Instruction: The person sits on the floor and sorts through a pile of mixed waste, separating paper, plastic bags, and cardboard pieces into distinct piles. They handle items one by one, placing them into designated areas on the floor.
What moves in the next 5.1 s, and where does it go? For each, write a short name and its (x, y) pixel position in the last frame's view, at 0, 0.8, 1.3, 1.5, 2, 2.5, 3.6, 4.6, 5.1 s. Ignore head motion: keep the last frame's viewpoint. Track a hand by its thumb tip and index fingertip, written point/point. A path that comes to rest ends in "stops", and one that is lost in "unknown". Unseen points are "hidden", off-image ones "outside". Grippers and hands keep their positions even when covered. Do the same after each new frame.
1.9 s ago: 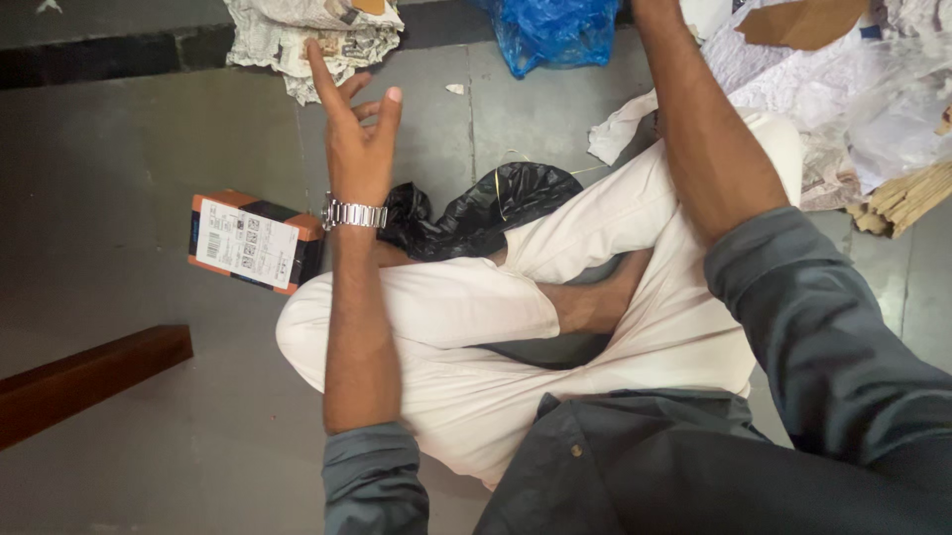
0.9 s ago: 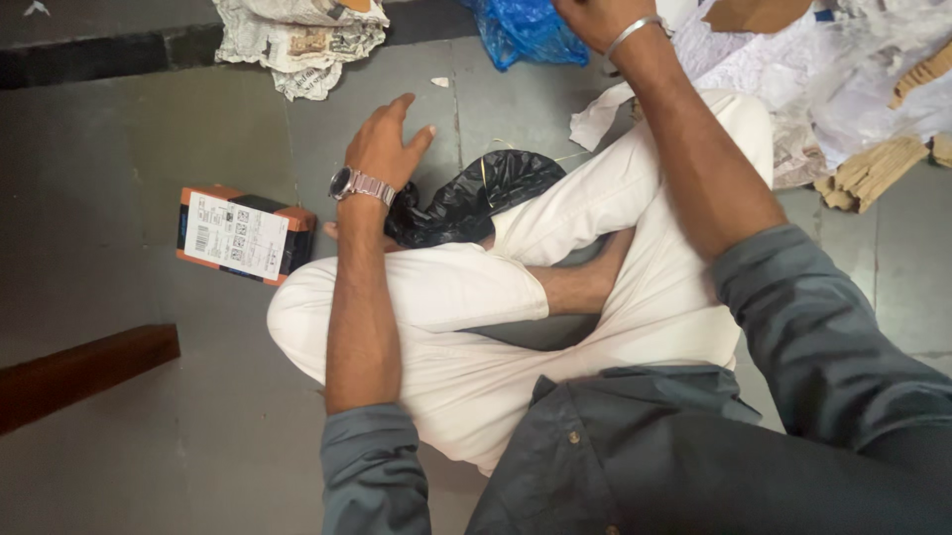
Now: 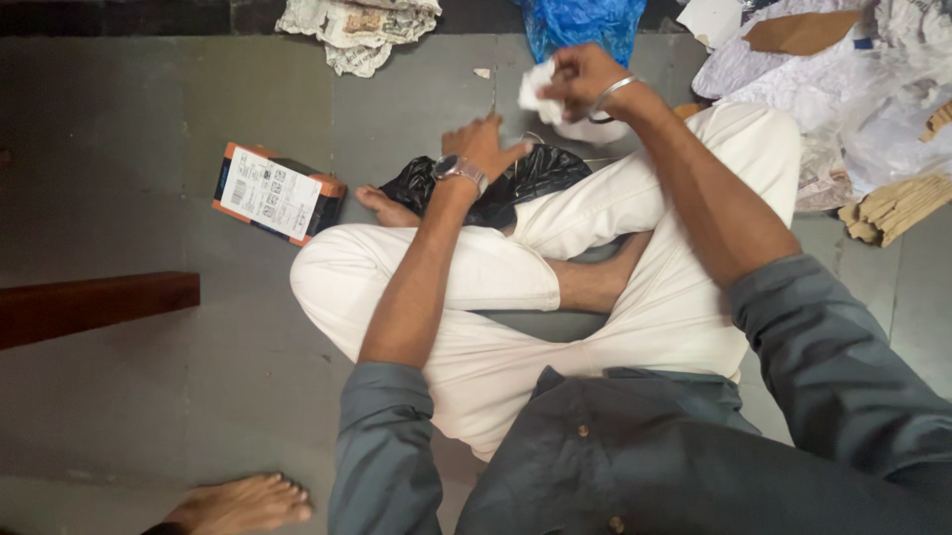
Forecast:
small white paper scrap: (547, 95) (486, 75) (516, 84) (510, 97) hidden hidden outside stops
black plastic bag: (498, 184) (498, 184) (498, 184) (498, 184) (498, 184) (470, 207) (486, 114) (135, 51) (148, 55)
left hand: (529, 149)/(498, 126) (468, 68)/(469, 60) (530, 127)/(515, 81) (505, 118)/(510, 96) outside unknown
right hand: (544, 96)/(551, 91) (516, 87)/(505, 92) (530, 63)/(510, 76) (521, 91)/(519, 78) (524, 95)/(524, 64) (508, 208)/(486, 148) (517, 59)/(509, 37) (593, 12)/(594, 8) unknown

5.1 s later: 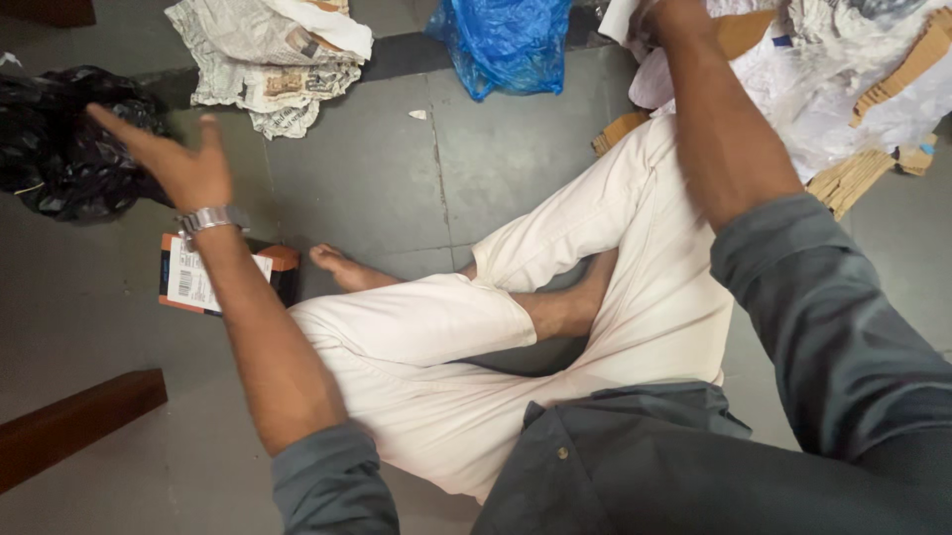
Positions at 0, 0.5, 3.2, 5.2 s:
left hand: (209, 133)/(91, 114) (380, 126)/(353, 92) (367, 109)/(323, 78) (356, 164)/(318, 125)

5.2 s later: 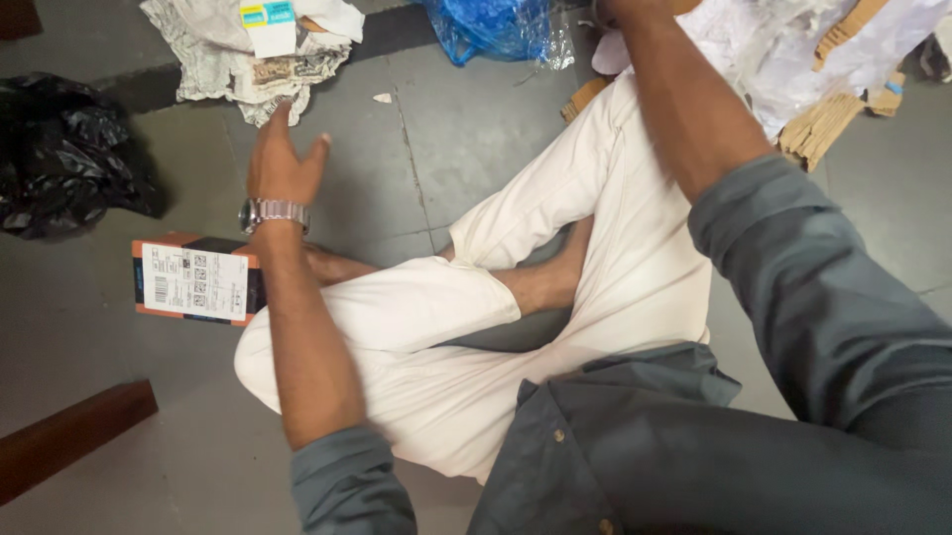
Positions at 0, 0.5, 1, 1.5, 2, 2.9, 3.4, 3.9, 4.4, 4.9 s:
flat brown cardboard piece: hidden hidden outside (425, 136) (277, 15) stops
crumpled pale lilac paper sheet: (714, 42) (714, 42) (714, 42) (714, 42) (714, 42) (714, 42) outside (565, 16) (446, 54) (411, 88)
left hand: (328, 142)/(286, 103) (357, 147)/(319, 110) (376, 141)/(351, 109) (414, 133)/(409, 112) (312, 76)/(262, 82) (319, 84)/(258, 69) (324, 84)/(270, 66) (339, 84)/(299, 59) (384, 96)/(426, 80) (399, 97)/(400, 67)

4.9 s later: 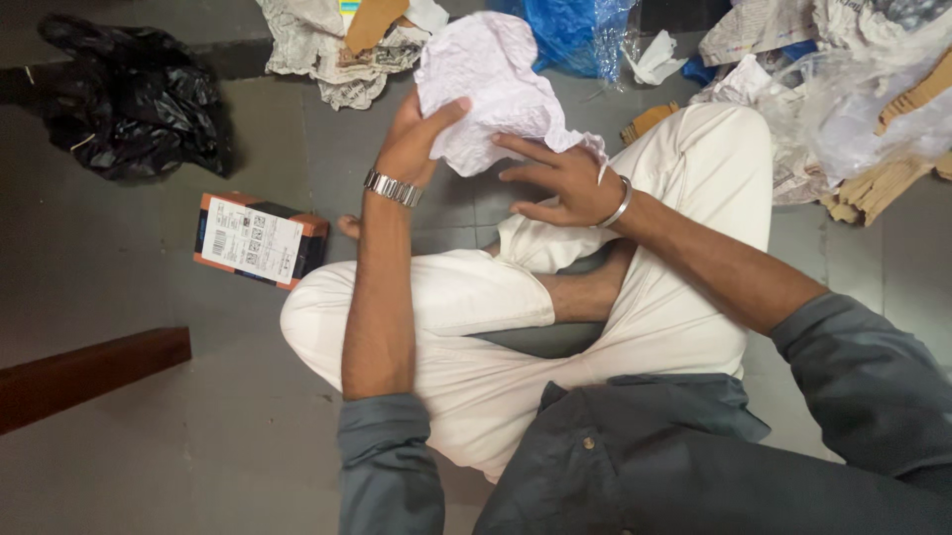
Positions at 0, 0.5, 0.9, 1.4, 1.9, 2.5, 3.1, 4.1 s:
crumpled pale lilac paper sheet: (491, 92) (426, 68) (447, 100) (500, 96) (429, 78) outside outside (335, 19)
newspaper piece with headline and photo: (870, 18) (870, 18) (870, 18) (870, 18) (870, 18) (870, 18) (870, 18) (857, 1)
left hand: (454, 105)/(457, 78) (414, 90)/(406, 67) (416, 82)/(400, 57) (511, 139)/(463, 73) (416, 101)/(406, 55) (353, 20)/outside (380, 51)/outside (432, 114)/(357, 42)
right hand: (518, 211)/(507, 179) (531, 131)/(535, 102) (510, 118)/(507, 97) (507, 97)/(508, 77) (508, 99)/(502, 69) (509, 94)/(519, 50) (512, 89)/(512, 62) outside

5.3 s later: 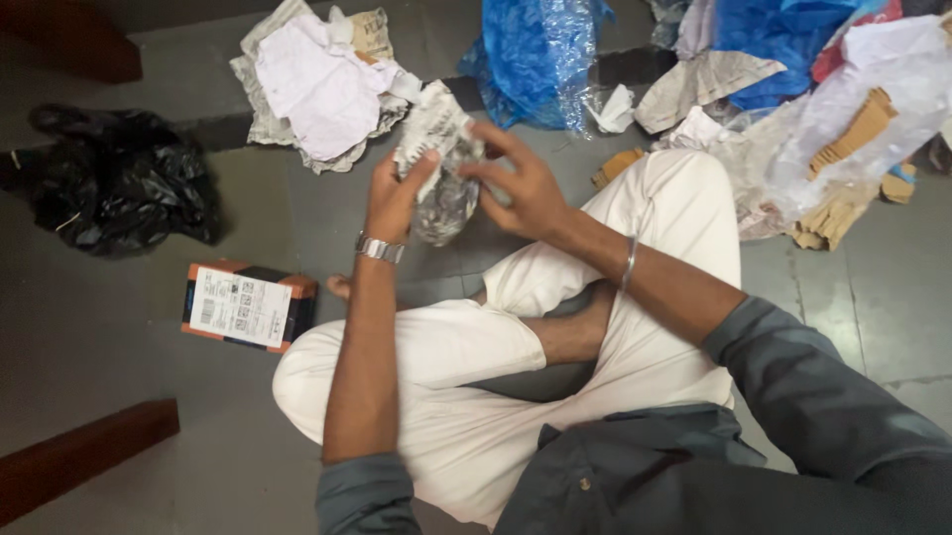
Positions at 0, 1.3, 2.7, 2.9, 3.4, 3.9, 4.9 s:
newspaper piece with headline and photo: (442, 163) (431, 153) (304, 122) (206, 114) (285, 97) (308, 119) (308, 119)
left hand: (424, 153)/(430, 141) (404, 150)/(404, 137) (294, 144)/(263, 123) (234, 133)/(192, 114) (358, 125)/(303, 88) (372, 128)/(302, 78) (423, 177)/(361, 121)
right hand: (478, 186)/(465, 161) (467, 182)/(465, 161) (467, 210)/(451, 152) (468, 210)/(452, 151) (462, 213)/(441, 154) (460, 205)/(445, 152) (689, 33)/(692, 20)

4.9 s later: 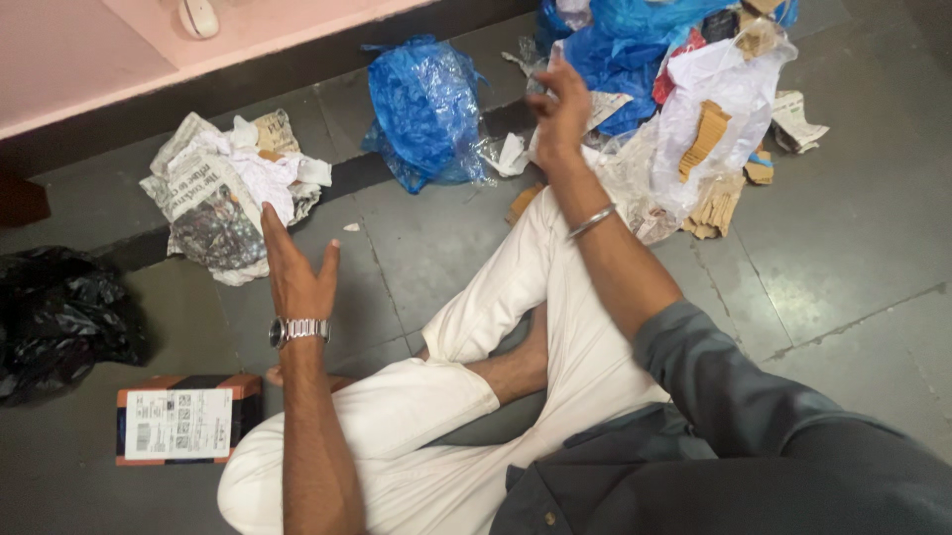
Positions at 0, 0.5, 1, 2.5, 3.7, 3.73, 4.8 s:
triangular newspaper scrap: (598, 113) (550, 139) (538, 146) (509, 150) (422, 214) (417, 223) (393, 272)
dark blue plastic bag: (617, 68) (617, 68) (598, 78) (577, 81) (574, 91) stops
left hand: (335, 244)/(261, 203) (341, 246)/(275, 202) (344, 246)/(281, 199) (343, 248)/(288, 197) (364, 255)/(342, 224) (368, 254)/(349, 224) (380, 261)/(378, 260)
right hand: (552, 77)/(554, 65) (574, 92)/(595, 70) (567, 125)/(561, 119) (533, 136)/(538, 123) (442, 214)/(429, 204) (433, 225)/(421, 215) (403, 251)/(394, 247)

